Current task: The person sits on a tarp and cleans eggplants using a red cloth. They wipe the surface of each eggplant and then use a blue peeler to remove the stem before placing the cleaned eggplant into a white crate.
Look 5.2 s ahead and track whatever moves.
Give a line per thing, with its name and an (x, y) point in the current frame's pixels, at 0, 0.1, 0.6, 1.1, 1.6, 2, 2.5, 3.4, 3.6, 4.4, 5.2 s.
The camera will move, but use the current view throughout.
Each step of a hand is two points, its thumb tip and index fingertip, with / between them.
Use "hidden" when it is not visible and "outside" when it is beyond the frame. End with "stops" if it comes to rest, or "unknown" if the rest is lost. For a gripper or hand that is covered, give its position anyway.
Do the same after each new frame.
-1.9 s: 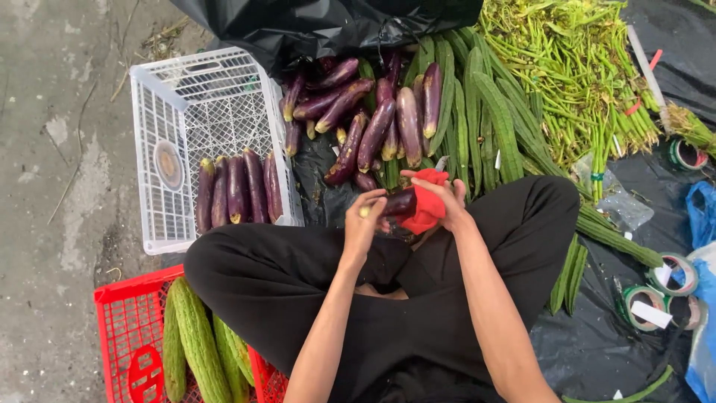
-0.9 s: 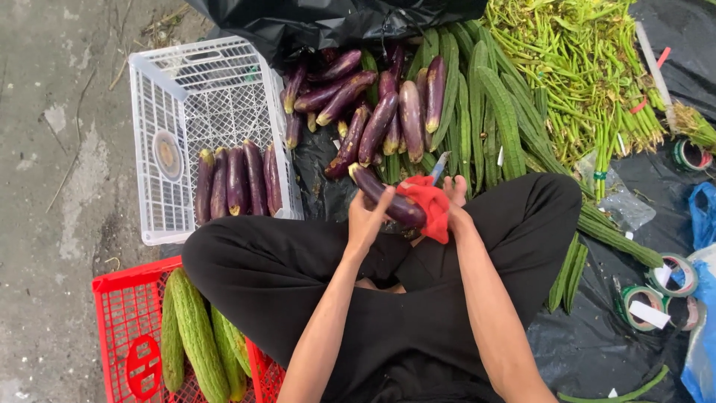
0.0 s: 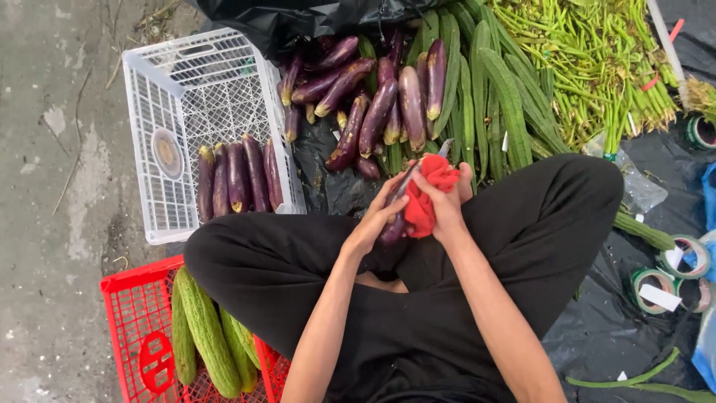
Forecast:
purple eggplant with a tan scar: (398, 207) (394, 204) (410, 240) (409, 246) (387, 208) (355, 160) (356, 135) (349, 157) (350, 156) (360, 171) (354, 159)
red cloth: (428, 194) (424, 195) (435, 259) (421, 289) (416, 223) (388, 116) (408, 123) (373, 140) (372, 141) (384, 155) (386, 97)
left hand: (407, 200)/(406, 178) (405, 199)/(402, 175) (406, 259)/(424, 211) (396, 270)/(418, 228) (381, 209)/(392, 180) (327, 123)/(361, 138) (358, 118)/(360, 132) (359, 162)/(357, 155) (364, 163)/(357, 154) (378, 178)/(373, 175) (336, 152)/(358, 153)
right hand: (411, 173)/(428, 161) (403, 179)/(426, 162) (413, 251)/(454, 198) (397, 286)/(460, 226) (391, 225)/(422, 142) (363, 114)/(361, 86) (368, 142)/(395, 134) (358, 146)/(333, 121) (369, 147)/(341, 124) (391, 148)/(341, 139) (362, 113)/(356, 70)

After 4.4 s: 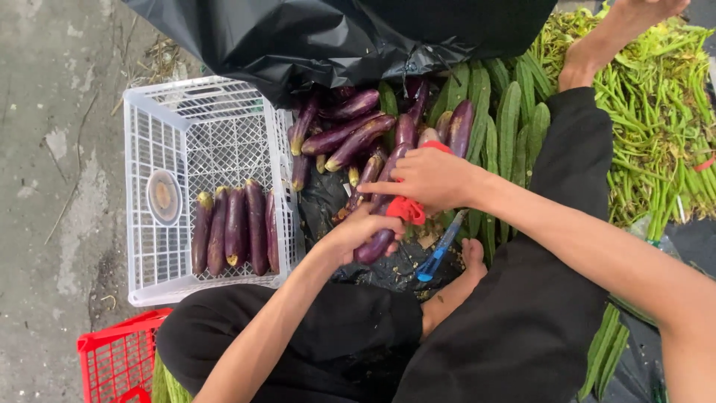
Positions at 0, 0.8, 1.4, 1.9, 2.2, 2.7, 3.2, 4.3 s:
purple eggplant with a tan scar: (383, 219) (377, 210) (370, 226) (375, 233) (375, 208) (361, 199) (366, 221) (374, 227)
red cloth: (411, 201) (420, 151) (384, 189) (400, 198) (370, 274) (363, 268) (378, 234) (386, 191)
left hand: (403, 231)/(397, 224) (357, 197)/(381, 194) (350, 206)/(369, 198) (359, 213)/(381, 205) (367, 215)/(373, 199) (342, 203)/(356, 186) (353, 202)/(371, 205) (357, 195)/(373, 201)
right hand: (418, 193)/(364, 183) (392, 167)/(388, 118) (364, 219)/(339, 181) (388, 224)/(361, 182) (378, 315)/(324, 309) (368, 308)/(335, 330) (358, 240)/(361, 176) (367, 195)/(361, 156)

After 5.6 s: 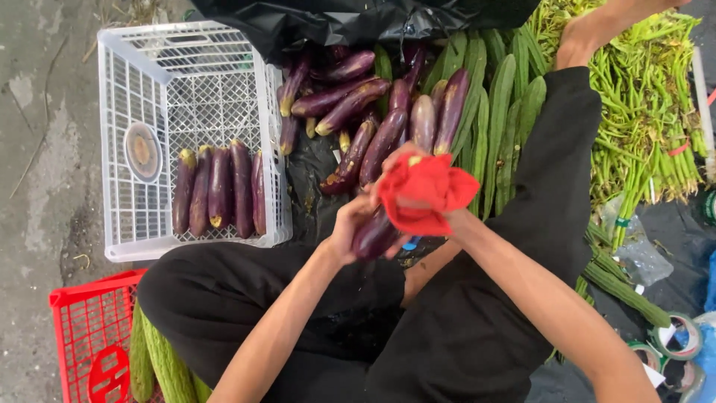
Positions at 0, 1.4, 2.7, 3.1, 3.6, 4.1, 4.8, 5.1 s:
purple eggplant with a tan scar: (381, 224) (394, 181) (374, 154) (359, 123) (176, 99) (248, 117) (249, 111) (249, 111)
red cloth: (425, 194) (452, 150) (438, 165) (419, 176) (415, 176) (391, 232) (393, 241) (392, 239)
left hand: (379, 200)/(393, 202) (400, 209)/(384, 159) (248, 103)/(236, 80) (376, 131)/(375, 133) (183, 90)/(210, 115) (262, 125)/(242, 114) (227, 112)/(228, 94) (295, 115)/(313, 111)
right hand: (390, 169)/(415, 144) (434, 138)/(442, 132) (413, 153)/(424, 139) (387, 182)/(402, 161) (387, 176)/(403, 166) (402, 235)/(374, 215) (406, 247)/(386, 222) (406, 243)/(384, 217)

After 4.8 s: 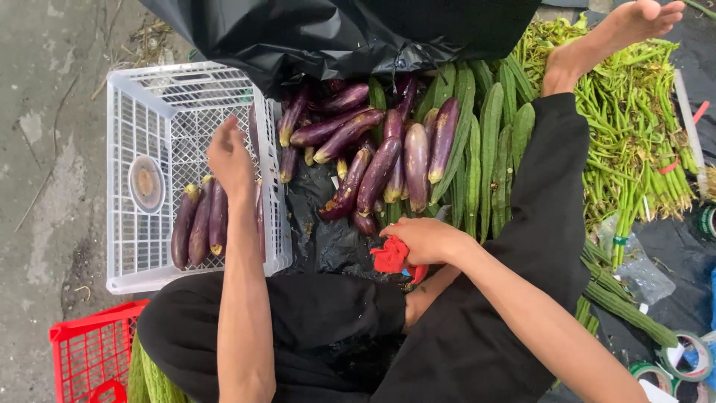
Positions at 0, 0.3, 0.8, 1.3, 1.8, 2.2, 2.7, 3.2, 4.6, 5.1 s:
long purple eggplant: (322, 130) (322, 130) (322, 130) (331, 131) (330, 127) (332, 146) (406, 205) (422, 209) (384, 202) (390, 209)
red cloth: (396, 257) (395, 256) (395, 253) (394, 252) (394, 247) (394, 219) (415, 213) (430, 215) (415, 217) (411, 211)
left hand: (234, 134)/(235, 117) (300, 137)/(317, 133) (321, 152)/(294, 139) (316, 141)/(295, 135) (308, 134)/(309, 137) (266, 117)/(250, 107) (358, 161)/(364, 139) (380, 167)/(379, 145) (403, 202)/(377, 167) (413, 183)/(379, 148)
right hand: (410, 264)/(389, 238) (409, 260)/(387, 234) (412, 255)/(388, 230) (409, 256)/(388, 231) (409, 251)/(387, 225) (396, 222)/(374, 196) (429, 189)/(376, 202) (453, 180)/(386, 205) (390, 237)/(392, 231) (393, 191)/(379, 193)

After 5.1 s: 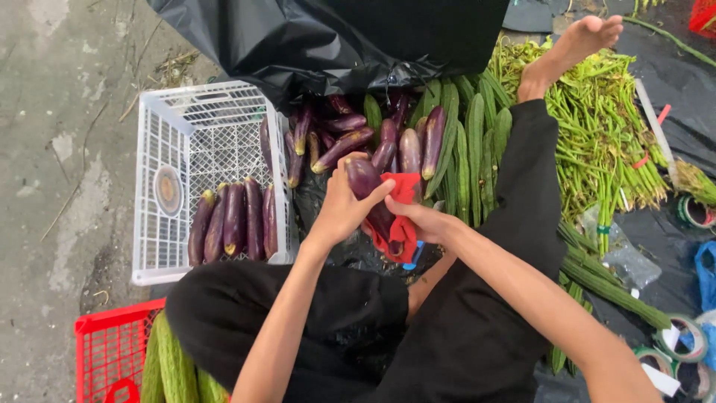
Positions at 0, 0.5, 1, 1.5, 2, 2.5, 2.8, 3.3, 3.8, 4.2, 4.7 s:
long purple eggplant: (373, 196) (372, 190) (354, 199) (368, 197) (372, 243) (388, 236) (384, 231) (383, 232) (383, 206) (395, 211) (402, 212)
red cloth: (398, 218) (402, 210) (387, 202) (413, 185) (376, 228) (392, 199) (387, 198) (385, 200) (428, 164) (414, 185) (443, 173)
left hand: (395, 185)/(365, 158) (381, 224)/(388, 210) (386, 227)/(376, 232) (377, 221)/(377, 223) (331, 224)/(380, 253) (352, 219)/(385, 256) (348, 211)/(382, 249) (345, 209)/(385, 249) (356, 205)/(381, 241) (378, 212)/(386, 246) (398, 225)/(396, 234)
right hand: (380, 199)/(369, 204) (375, 195)/(388, 195) (363, 211)/(362, 188) (388, 190)/(389, 180) (358, 264)/(354, 213) (384, 200)/(390, 178) (379, 199)/(390, 188) (377, 200)/(387, 192) (441, 144)/(429, 168) (409, 188)/(405, 170) (405, 185)/(422, 190)

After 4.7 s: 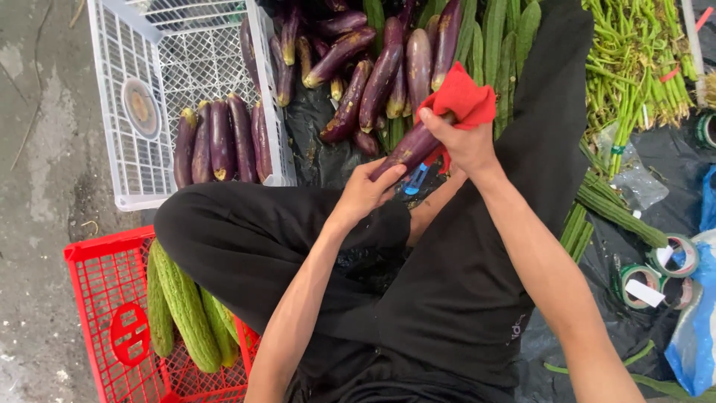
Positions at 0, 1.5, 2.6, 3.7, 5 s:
long purple eggplant: (409, 150) (348, 118) (395, 162) (387, 160) (370, 190)
red cloth: (459, 104) (423, 46) (457, 149) (417, 170) (333, 181)
left hand: (404, 165)/(401, 174) (339, 150)/(361, 150) (373, 157)/(379, 198) (402, 161)/(382, 136) (344, 154)/(387, 141)
right hand: (414, 118)/(433, 125) (380, 62)/(411, 7) (402, 109)/(439, 108) (384, 157)/(412, 145) (415, 155)/(417, 146)

